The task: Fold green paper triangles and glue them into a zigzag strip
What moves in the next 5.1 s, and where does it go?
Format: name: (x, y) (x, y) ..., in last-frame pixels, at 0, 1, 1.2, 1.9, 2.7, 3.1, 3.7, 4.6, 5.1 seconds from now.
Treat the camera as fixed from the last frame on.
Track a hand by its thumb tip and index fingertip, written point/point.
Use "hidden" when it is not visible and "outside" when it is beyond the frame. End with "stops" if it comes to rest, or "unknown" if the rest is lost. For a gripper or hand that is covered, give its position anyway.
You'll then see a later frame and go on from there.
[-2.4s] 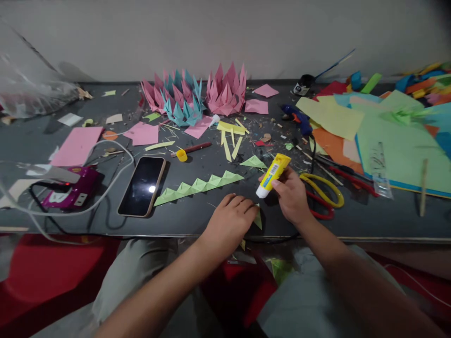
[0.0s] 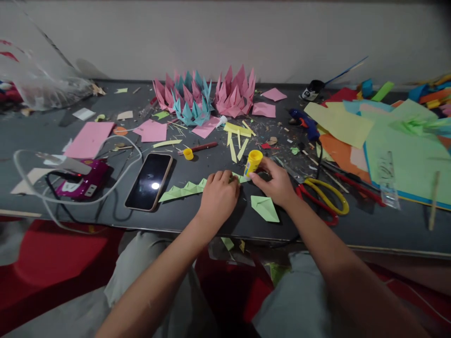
yellow glue stick: (252, 163) (279, 149) (276, 151) (257, 164) (246, 167) (279, 168) (275, 167) (287, 166) (269, 173)
green paper zigzag strip: (200, 187) (197, 193) (196, 193) (199, 197) (200, 193) (200, 193) (193, 196) (181, 199) (180, 203)
left hand: (238, 184)/(236, 182) (234, 179)/(233, 182) (235, 176)/(234, 173) (236, 194)/(237, 197) (235, 201)/(238, 200) (233, 199)/(236, 198) (233, 192)/(235, 191) (228, 194)/(231, 183) (225, 194)/(230, 192)
right hand: (252, 175)/(252, 163) (275, 157)/(278, 148) (274, 157)/(278, 149) (254, 172)/(258, 162) (248, 179)/(247, 168) (269, 167)/(279, 162) (268, 168)/(279, 163) (276, 170)/(267, 167) (270, 183)/(279, 178)

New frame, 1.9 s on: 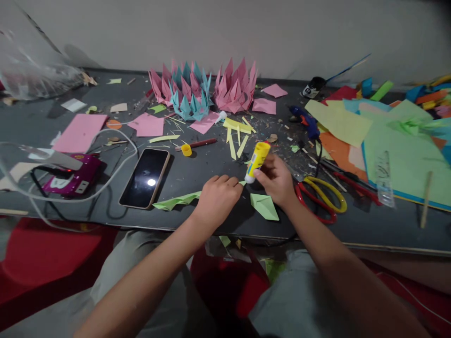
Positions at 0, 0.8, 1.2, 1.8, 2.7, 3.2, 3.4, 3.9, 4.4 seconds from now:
yellow glue stick: (257, 161) (246, 165) (280, 166) (275, 165) (287, 164) (270, 170) stops
folded green paper triangle: (264, 207) (264, 207) (264, 207) (264, 207) (264, 207) (264, 207) (260, 209) (252, 201) (254, 201)
green paper zigzag strip: (197, 195) (198, 191) (198, 191) (191, 194) (178, 197) (177, 201) (179, 201) (180, 201) (186, 198)
left hand: (234, 192)/(236, 195) (234, 199)/(236, 198) (232, 197)/(235, 196) (232, 190)/(234, 189) (227, 192)/(229, 181) (223, 192)/(229, 190) (224, 193)/(231, 189) (229, 195)/(242, 193) (230, 197)/(241, 198)
right hand: (254, 170)/(258, 160) (248, 177)/(246, 166) (269, 165)/(280, 160) (268, 167)/(279, 161) (277, 168)/(267, 165) (270, 182)/(278, 176) (264, 205)/(266, 197) (254, 196)/(245, 195) (250, 209)/(251, 207)

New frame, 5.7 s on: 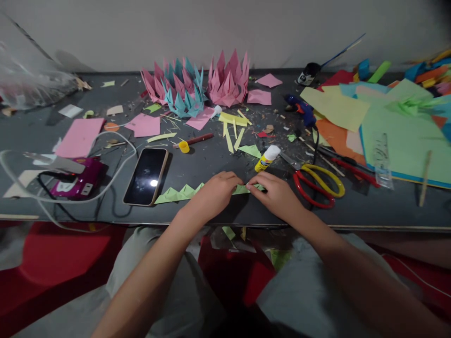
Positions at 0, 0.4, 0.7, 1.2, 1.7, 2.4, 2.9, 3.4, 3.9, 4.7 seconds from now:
green paper zigzag strip: (199, 190) (200, 191) (200, 191) (205, 196) (210, 196) (210, 196) (204, 192) (206, 191) (206, 194) (206, 194)
left hand: (232, 186)/(243, 187) (232, 187)/(243, 190) (232, 188)/(243, 191) (240, 198)/(244, 188) (250, 209)/(245, 187) (257, 212)/(247, 189) (236, 194)/(243, 184) (239, 197)/(245, 193) (245, 201)/(249, 193) (243, 199)/(245, 195)
right hand: (249, 186)/(249, 190) (250, 186)/(250, 189) (249, 187)/(250, 189) (251, 187)/(251, 186) (258, 206)/(253, 189) (260, 206)/(252, 191) (259, 196)/(247, 190) (259, 194)/(247, 189) (253, 202)/(244, 189) (253, 201)/(243, 187)

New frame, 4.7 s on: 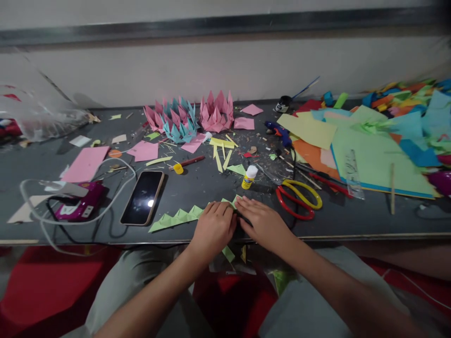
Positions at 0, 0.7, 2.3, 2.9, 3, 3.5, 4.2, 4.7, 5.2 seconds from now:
yellow glue stick: (249, 177) (249, 177) (219, 185) (202, 184) (199, 183) (204, 186) (210, 190) (203, 181) (204, 186)
scissors with red and yellow handles: (283, 186) (283, 186) (281, 186) (291, 179) (289, 191) (262, 208) (263, 210) (278, 189) (266, 205)
left hand: (233, 215)/(234, 211) (246, 237)/(248, 233) (219, 185)/(221, 180) (202, 185)/(204, 175) (201, 185)/(200, 175) (211, 188)/(206, 177) (217, 191)/(209, 183) (201, 181)/(207, 178) (206, 190)/(206, 177)
right hand: (242, 217)/(233, 204) (244, 211)/(234, 205) (281, 192)/(290, 189) (289, 193)/(288, 183) (285, 205)/(279, 194) (267, 223)/(263, 219) (261, 217)/(264, 218) (264, 198)/(279, 208) (262, 217)/(263, 210)

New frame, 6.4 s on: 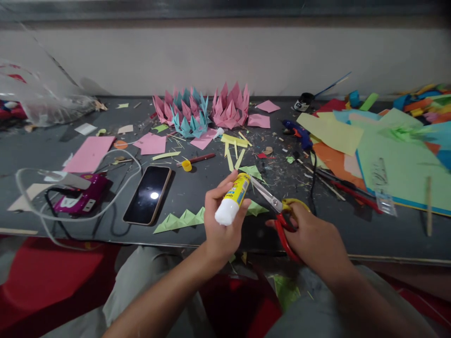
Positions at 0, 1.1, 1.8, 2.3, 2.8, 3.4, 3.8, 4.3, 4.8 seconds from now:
yellow glue stick: (234, 197) (229, 184) (232, 184) (227, 191) (247, 192) (234, 183) (235, 186) (237, 189) (241, 194)
scissors with red and yellow handles: (282, 209) (296, 202) (298, 207) (294, 203) (307, 186) (299, 196) (298, 205) (298, 207) (295, 212)
left hand: (247, 201)/(235, 190) (237, 189)/(239, 177) (231, 186)/(236, 170) (231, 196)/(234, 174) (250, 193)/(244, 180) (233, 179)/(235, 176) (233, 180)/(236, 177) (236, 184)/(238, 180) (239, 185)/(246, 187)
right hand: (276, 218)/(285, 215) (286, 211)/(302, 204) (292, 214)/(303, 207) (285, 211)/(297, 207) (270, 205)/(283, 200) (289, 208)/(303, 198) (297, 210)/(302, 202) (301, 206)/(302, 202) (295, 211)/(297, 211)

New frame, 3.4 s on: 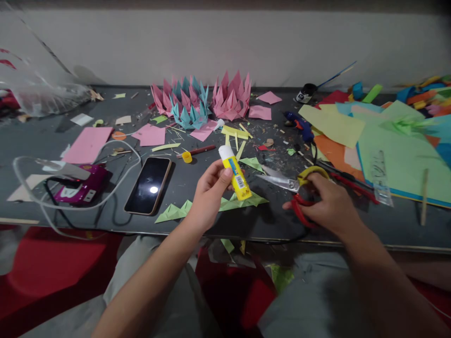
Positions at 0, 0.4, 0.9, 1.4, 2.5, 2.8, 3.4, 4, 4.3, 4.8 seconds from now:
yellow glue stick: (235, 173) (235, 176) (238, 178) (242, 184) (223, 167) (222, 167) (225, 171) (230, 175) (226, 171) (222, 166)
scissors with red and yellow handles: (298, 187) (296, 195) (296, 197) (293, 202) (287, 192) (288, 191) (287, 191) (286, 190) (287, 189) (291, 188)
left hand: (234, 168)/(235, 166) (234, 170)/(237, 167) (237, 173)/(239, 170) (240, 175)/(246, 177) (232, 174)/(216, 165) (232, 175)/(216, 165) (234, 180)/(221, 167) (238, 184)/(227, 171) (234, 180)/(220, 167) (227, 167)/(216, 162)
right hand: (288, 198)/(302, 189) (296, 200)/(301, 193) (300, 196)/(301, 193) (294, 201)/(296, 202) (280, 198)/(294, 196) stops

